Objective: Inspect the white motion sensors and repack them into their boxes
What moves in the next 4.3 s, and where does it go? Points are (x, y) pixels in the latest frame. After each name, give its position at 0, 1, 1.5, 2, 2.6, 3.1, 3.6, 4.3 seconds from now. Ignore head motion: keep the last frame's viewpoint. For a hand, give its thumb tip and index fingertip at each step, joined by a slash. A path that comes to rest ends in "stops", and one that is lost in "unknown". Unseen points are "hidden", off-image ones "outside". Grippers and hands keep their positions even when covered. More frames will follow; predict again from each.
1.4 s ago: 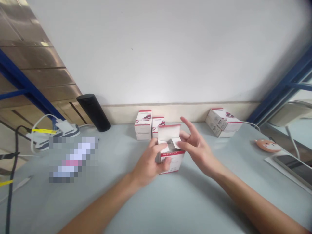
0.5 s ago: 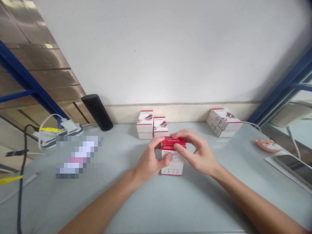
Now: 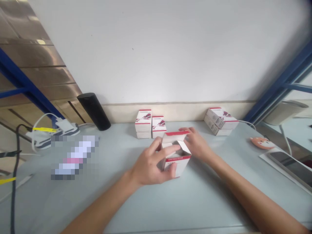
red and white detector box: (176, 160) (171, 150) (177, 151) (174, 152) (172, 147) (164, 136) (167, 138) (165, 138)
white mounting bracket: hidden (172, 145) (175, 144) (174, 150) (172, 143) (165, 133) (168, 136) (164, 136)
left hand: (174, 164)/(180, 151) (175, 158)/(167, 157) (177, 160)/(167, 161) (175, 158)/(167, 159) (171, 154)/(166, 150) (163, 144)/(162, 139) (166, 147)/(169, 143) (164, 146)/(154, 132)
right hand: (179, 136)/(179, 133) (177, 149)/(173, 145) (185, 148)/(179, 143) (182, 148)/(174, 144) (185, 138)/(181, 126) (186, 134)/(182, 134) (179, 140)/(176, 133) (176, 142)/(174, 133)

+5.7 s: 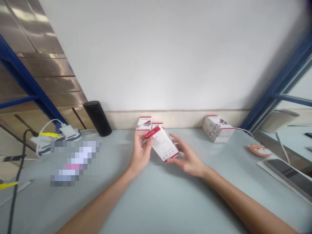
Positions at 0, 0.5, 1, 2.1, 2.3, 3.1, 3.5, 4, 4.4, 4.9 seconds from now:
red and white detector box: (163, 144) (160, 131) (159, 128) (159, 129) (159, 128) stops
red and white detector box: (218, 126) (218, 126) (218, 126) (218, 126) (218, 126) (205, 124) (162, 148) (173, 155) (182, 170) (170, 155)
left hand: (152, 138)/(149, 135) (143, 134)/(138, 125) (144, 137)/(138, 124) (147, 137)/(138, 125) (146, 137)/(138, 125) (168, 157)/(168, 148) (166, 148)/(156, 136) (172, 164)/(171, 144) (174, 173)/(193, 177) (172, 161)/(178, 156)
right hand: (168, 160)/(170, 135) (167, 143)/(161, 134) (159, 136)/(165, 126) (162, 137)/(164, 127) (163, 138)/(165, 127) (212, 125)/(213, 126) (178, 156)/(170, 146) (187, 152)/(183, 153) (181, 148)/(174, 150) (186, 149)/(183, 141)

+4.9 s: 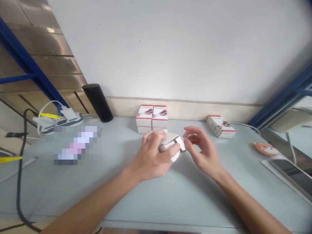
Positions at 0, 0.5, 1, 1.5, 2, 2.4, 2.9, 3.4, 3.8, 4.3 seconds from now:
red and white detector box: (170, 146) (172, 145) (172, 143) (169, 138) (167, 139) (173, 139) (171, 138) (171, 137) (167, 137) (164, 138)
white mounting bracket: hidden (175, 148) (174, 146) (171, 140) (171, 140) (175, 143) (185, 134) (190, 128) (185, 135) (186, 135)
left hand: (172, 152)/(178, 148) (175, 151)/(171, 148) (173, 149)/(171, 144) (171, 146)/(169, 138) (170, 145)/(170, 135) (171, 146)/(173, 141) (170, 145)/(172, 138) (170, 144)/(167, 135) (168, 142)/(163, 130) (165, 141)/(155, 127)
right hand: (187, 141)/(185, 132) (191, 140)/(185, 137) (186, 146)/(179, 140) (192, 133)/(192, 134) (196, 134)/(194, 128) (184, 145)/(176, 136) (194, 136)/(193, 135) (196, 130)/(195, 131) (191, 135)/(190, 137) (194, 133)/(191, 134)

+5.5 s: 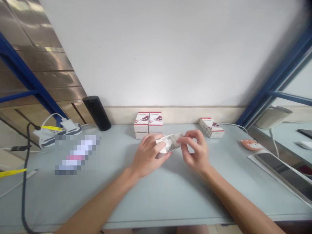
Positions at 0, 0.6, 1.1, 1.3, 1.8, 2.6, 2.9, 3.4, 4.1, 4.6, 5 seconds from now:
red and white detector box: (167, 144) (170, 147) (176, 140) (173, 140) (190, 125) (180, 127) stops
white motion sensor: hidden hidden hidden (194, 127) (229, 121) (169, 152) (168, 152) (160, 143) (165, 143) (169, 149) (170, 151)
clear plastic bag: hidden hidden hidden (199, 125) (236, 122) (171, 140) (189, 99) hidden hidden hidden hidden
left hand: (167, 150)/(165, 147) (169, 150)/(177, 145) (167, 148)/(175, 139) (163, 148)/(171, 142) (180, 131)/(190, 126) (166, 140)/(168, 142) (172, 148)/(167, 139) (159, 136)/(163, 135) (161, 140)/(170, 135) (164, 143)/(175, 152) (167, 144)/(175, 153)
right hand: (182, 142)/(178, 140) (174, 141)/(173, 142) (188, 129)/(187, 130) (208, 120)/(206, 123) (249, 130)/(249, 130) (173, 124)/(177, 129) (193, 96)/(195, 101) (199, 116)/(195, 117) (175, 126)/(174, 133) (208, 109)/(206, 115) (221, 108)/(217, 116)

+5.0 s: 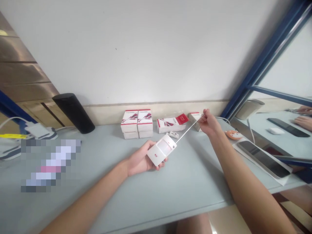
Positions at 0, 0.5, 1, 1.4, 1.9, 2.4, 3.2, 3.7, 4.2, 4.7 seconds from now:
white motion sensor: (161, 150) (158, 151) (161, 152) (158, 152) (154, 148) (152, 149) (150, 145) (150, 144) (152, 143) (154, 144)
clear plastic bag: hidden hidden hidden hidden hidden hidden (180, 112) (184, 112) (175, 122) (176, 122)
left hand: (158, 143)/(167, 151) (155, 146)/(165, 152) (155, 147)/(166, 152) (155, 146)/(164, 151) (150, 143)/(157, 146) (148, 143)/(157, 148) (146, 141)/(153, 141) (145, 140)/(153, 140) (146, 140)/(154, 135) (147, 140)/(155, 135)
right hand: (208, 103)/(205, 111) (203, 104)/(201, 111) (204, 106)/(203, 111) (200, 105)/(199, 112) (179, 115)/(182, 123) (161, 130)/(169, 138) (185, 114)/(183, 110) (193, 112)/(194, 109) (188, 115)/(189, 112) (188, 115)/(189, 112)

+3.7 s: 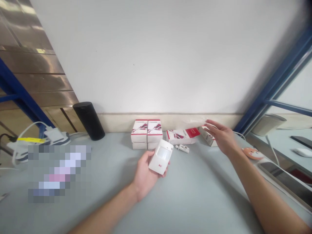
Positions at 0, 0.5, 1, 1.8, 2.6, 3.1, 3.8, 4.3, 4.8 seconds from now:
white motion sensor: (161, 157) (163, 156) (165, 158) (165, 158) (166, 159) (165, 158) (168, 149) (170, 153) (168, 152)
clear plastic bag: (196, 124) (187, 134) (187, 135) (186, 137) (183, 141) (176, 144) (169, 135) (171, 141) (169, 147)
left hand: (156, 153)/(165, 153) (158, 152)/(165, 147) (159, 153)/(167, 148) (160, 153)/(167, 147) (162, 154)/(165, 146) (162, 152)/(167, 149) (162, 152)/(164, 146) (167, 158)/(166, 146) (168, 160)/(165, 148)
right hand: (206, 125)/(206, 121) (202, 128)/(202, 125) (202, 128)/(202, 125) (200, 130)/(199, 127) (200, 130)/(199, 127) (189, 135)/(187, 130) (170, 155)/(166, 150) (171, 165)/(167, 156) (172, 167)/(169, 158)

